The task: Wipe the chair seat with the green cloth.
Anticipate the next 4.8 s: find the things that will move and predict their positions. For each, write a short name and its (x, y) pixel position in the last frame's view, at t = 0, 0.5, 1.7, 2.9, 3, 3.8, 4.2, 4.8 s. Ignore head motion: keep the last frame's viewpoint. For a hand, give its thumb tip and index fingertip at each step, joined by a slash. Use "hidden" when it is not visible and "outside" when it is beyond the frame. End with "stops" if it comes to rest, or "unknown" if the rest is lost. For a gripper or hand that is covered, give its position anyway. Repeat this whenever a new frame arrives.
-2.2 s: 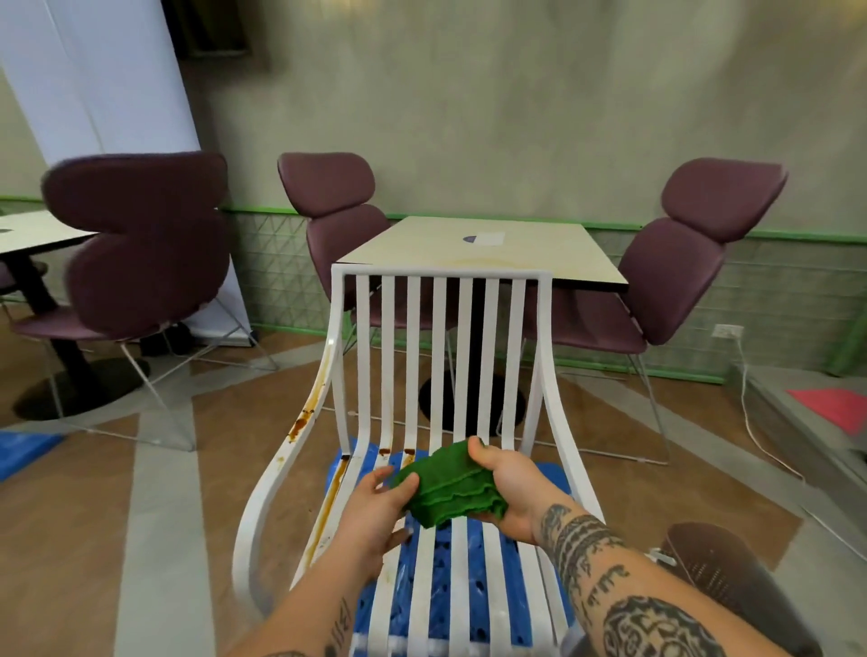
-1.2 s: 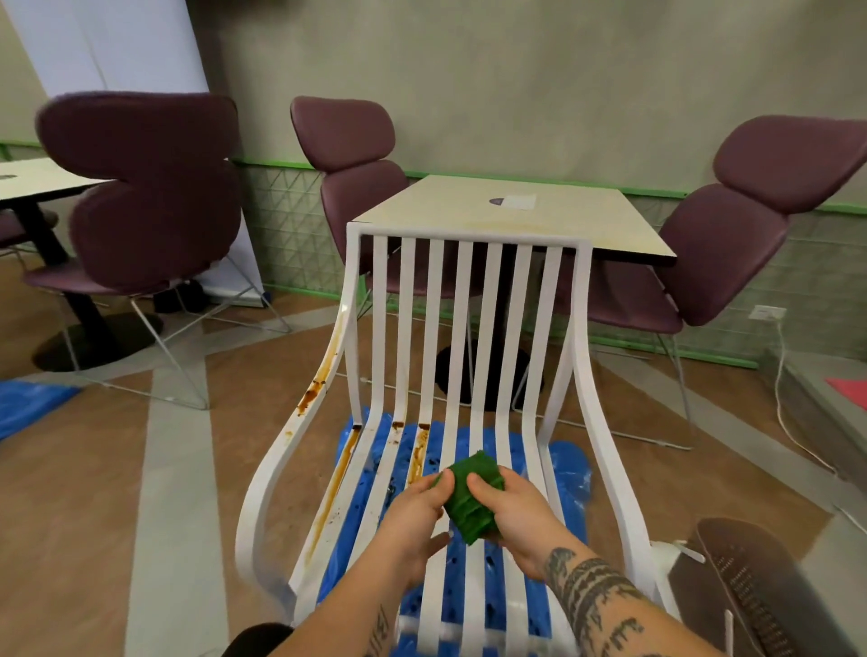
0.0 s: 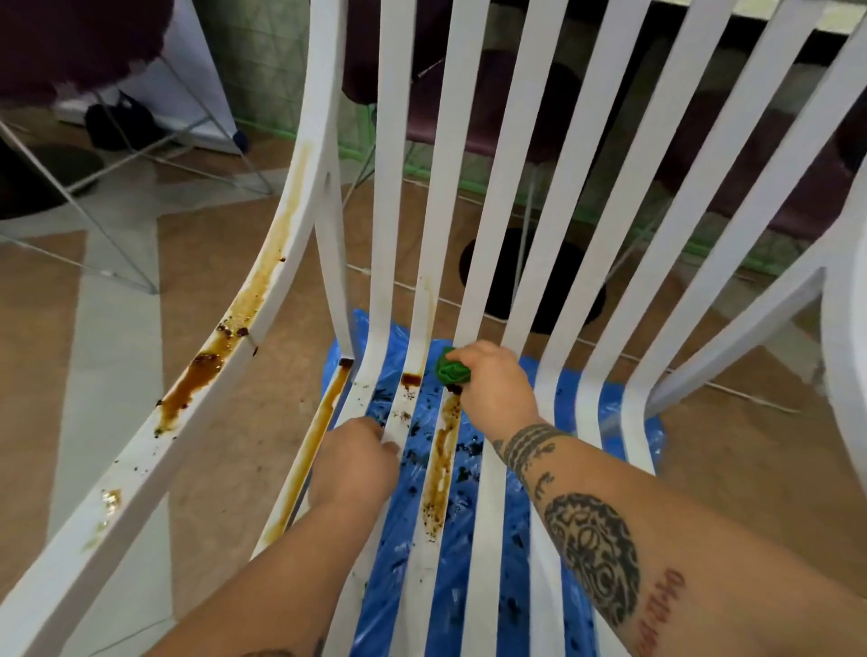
green cloth: (451, 368) (453, 367) (456, 402) (480, 408) (494, 404) (455, 433) (447, 450) (431, 463)
left hand: (387, 434)/(380, 439) (390, 435)/(386, 438) (389, 436)/(380, 433) (390, 438)/(382, 438) (390, 438)/(382, 437) (388, 441)/(382, 438) (390, 442)/(381, 440) (356, 484)/(364, 486)
right hand: (481, 386)/(450, 354) (477, 371)/(456, 357) (488, 389)/(451, 393) (487, 357)/(465, 398) (531, 339)/(471, 392) (442, 410)/(448, 414) (450, 441)/(452, 436) (446, 450)/(441, 451)

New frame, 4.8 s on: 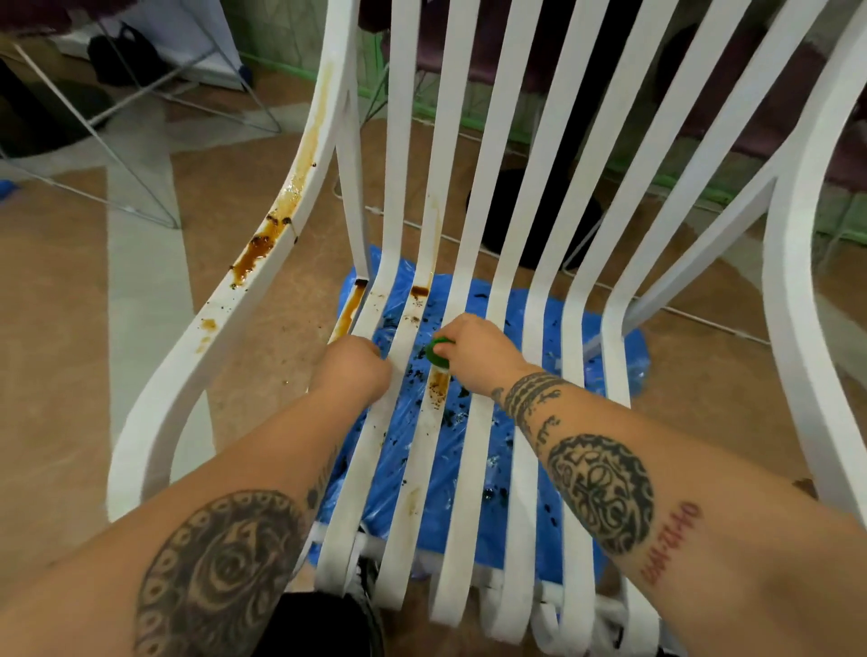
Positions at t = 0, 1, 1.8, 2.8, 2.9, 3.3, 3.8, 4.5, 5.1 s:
green cloth: (436, 352) (434, 393) (441, 396) (403, 509) (405, 532) (385, 550) (393, 635) (687, 570) outside
left hand: (375, 364)/(381, 366) (355, 427)/(367, 406) (356, 426)/(368, 411) (360, 423)/(367, 407) (361, 428)/(367, 411) (346, 428)/(365, 406) (342, 451)/(362, 411) (715, 536)/(677, 490) outside
right hand: (449, 340)/(444, 344) (447, 386)/(441, 386) (450, 384)/(452, 394) (407, 499)/(403, 492) (408, 522)/(406, 513) (398, 548)/(382, 540) (387, 632)/(384, 618) (831, 487)/(742, 469) unknown

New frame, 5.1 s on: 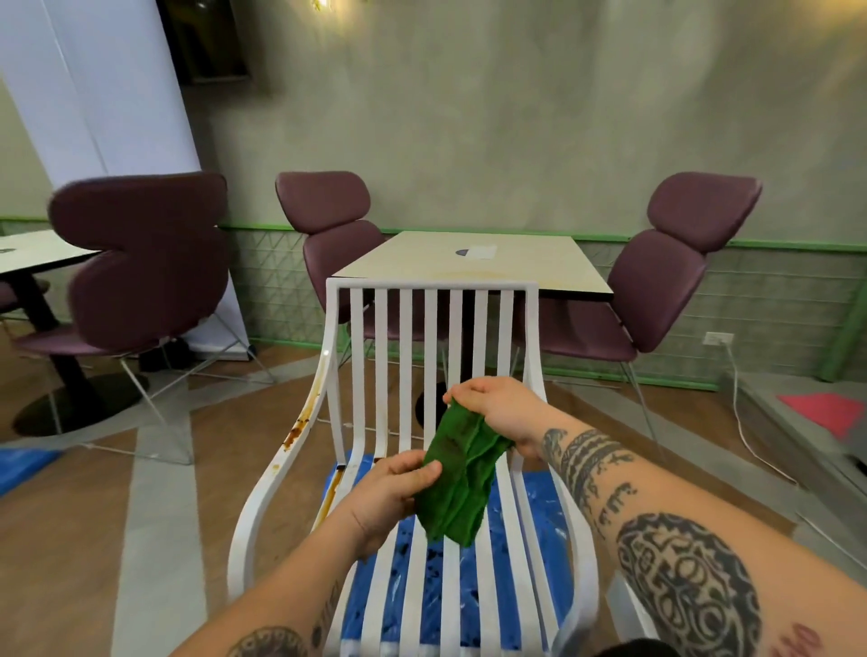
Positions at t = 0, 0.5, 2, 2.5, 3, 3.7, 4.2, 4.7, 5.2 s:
green cloth: (459, 473) (426, 449) (381, 394) (394, 422) (388, 439) (384, 446) (377, 455) (375, 457) (372, 466)
left hand: (443, 467)/(453, 464) (399, 438)/(427, 441) (341, 440)/(344, 442) (352, 465)/(351, 462) stops
right hand: (453, 386)/(443, 401) (425, 479)/(417, 458) (381, 389)/(382, 382) (394, 417)/(400, 419) (392, 431)/(395, 432) (391, 448)/(384, 438) (385, 449)/(382, 452) (388, 455)/(379, 454) (381, 461)/(375, 460)

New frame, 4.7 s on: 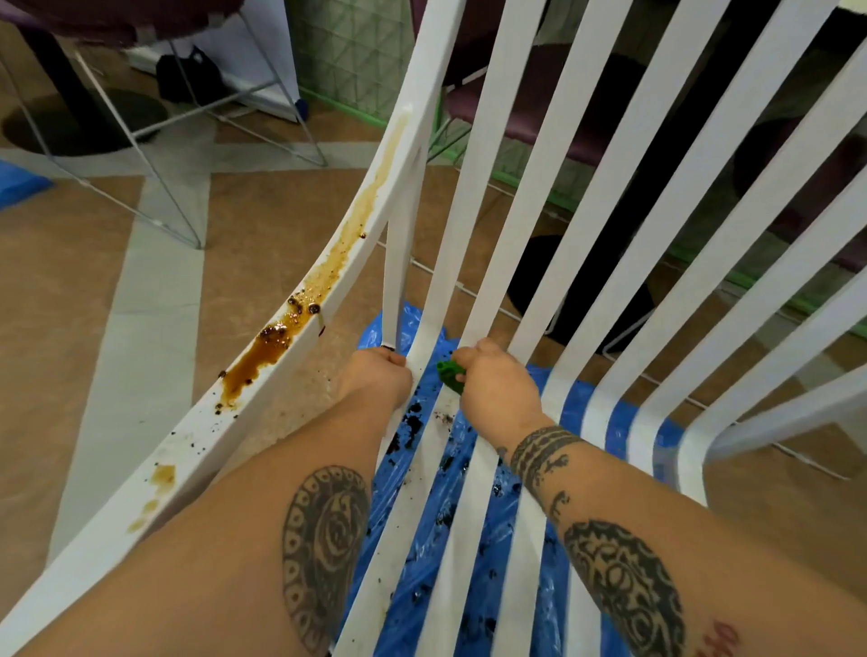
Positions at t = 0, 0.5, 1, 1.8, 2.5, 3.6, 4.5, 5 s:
green cloth: (451, 374) (444, 391) (446, 407) (400, 567) outside (400, 521) outside outside
left hand: (399, 366)/(406, 359) (400, 367)/(406, 360) (388, 372)/(398, 358) (349, 488)/(359, 478) outside (284, 574)/(285, 576) (243, 656)/(256, 651) unknown
right hand: (478, 381)/(459, 368) (462, 390)/(450, 380) (458, 401)/(454, 395) (402, 534)/(406, 522) outside (405, 541)/(402, 522) outside outside

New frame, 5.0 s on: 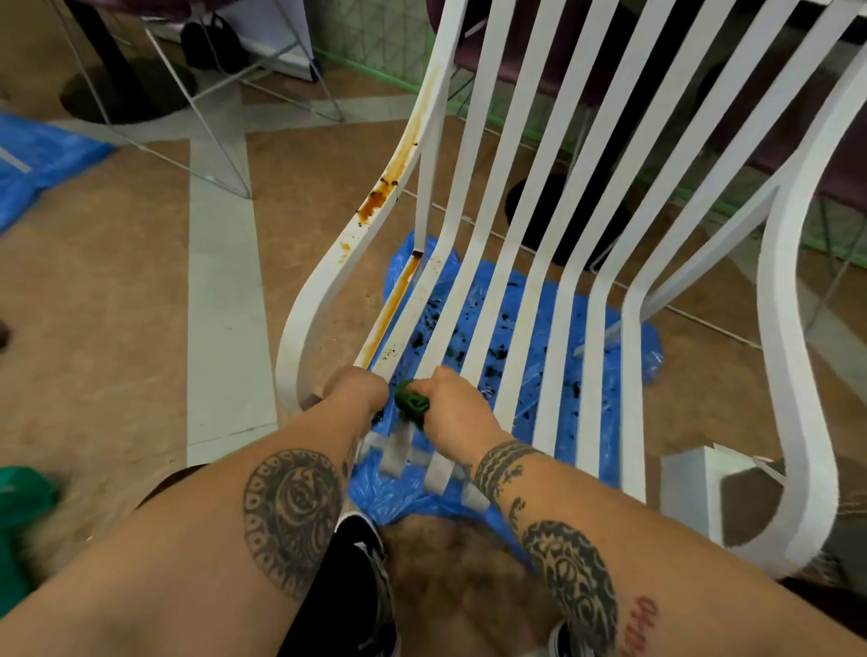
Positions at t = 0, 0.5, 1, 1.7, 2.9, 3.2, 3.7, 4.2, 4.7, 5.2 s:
green cloth: (412, 402) (425, 382) (479, 255) (424, 361) (636, 344) (647, 354) (616, 438) (634, 432) (624, 397) (576, 447)
right hand: (438, 410)/(407, 385) (440, 392)/(422, 371) (482, 259)/(476, 245) (447, 370)/(420, 362) (701, 321)/(663, 320) (703, 325)/(646, 337) (710, 430)/(621, 411) (669, 341)/(617, 351) (678, 337)/(621, 338) (596, 385)/(558, 401)

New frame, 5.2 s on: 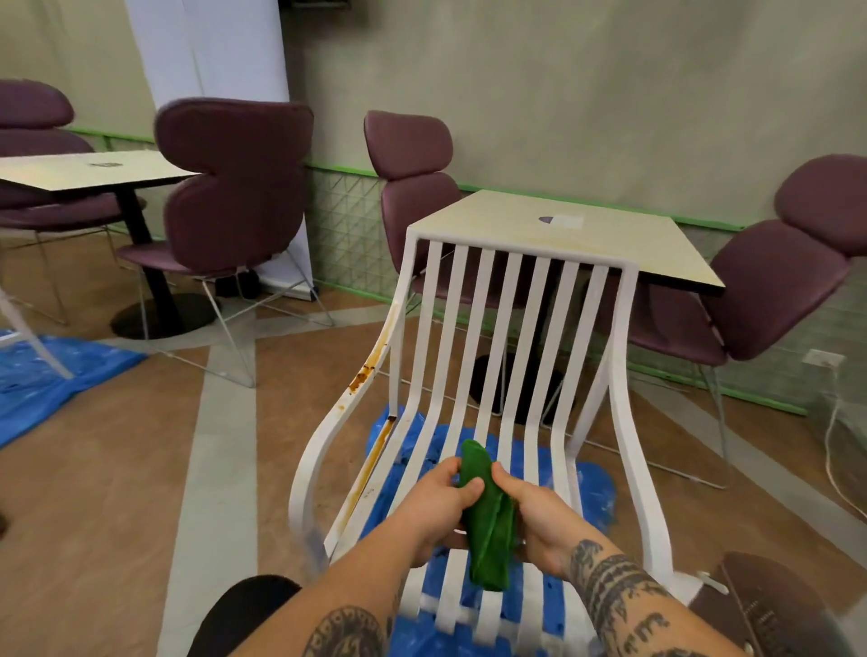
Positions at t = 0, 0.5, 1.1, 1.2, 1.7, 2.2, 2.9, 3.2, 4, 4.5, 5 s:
green cloth: (488, 515) (535, 495) (474, 521) (461, 490) (427, 392) (399, 419) (392, 443) (400, 428) (404, 444) (410, 464) (404, 433)
left hand: (481, 482)/(487, 471) (395, 503)/(397, 498) (385, 494)/(387, 492) (368, 490)/(370, 485) (378, 442)/(384, 452) (375, 440)/(385, 455) (371, 451)/(380, 451) (377, 445)/(387, 439) (372, 439)/(371, 428) (390, 442)/(395, 453) (356, 470)/(363, 470)
right hand: (491, 470)/(477, 489) (532, 487)/(536, 478) (472, 494)/(470, 499) (464, 470)/(461, 471) (433, 390)/(433, 383) (421, 422)/(408, 412) (408, 440)/(395, 438) (416, 426)/(406, 420) (398, 424)/(398, 441) (406, 432)/(408, 421) (401, 422)/(403, 421)

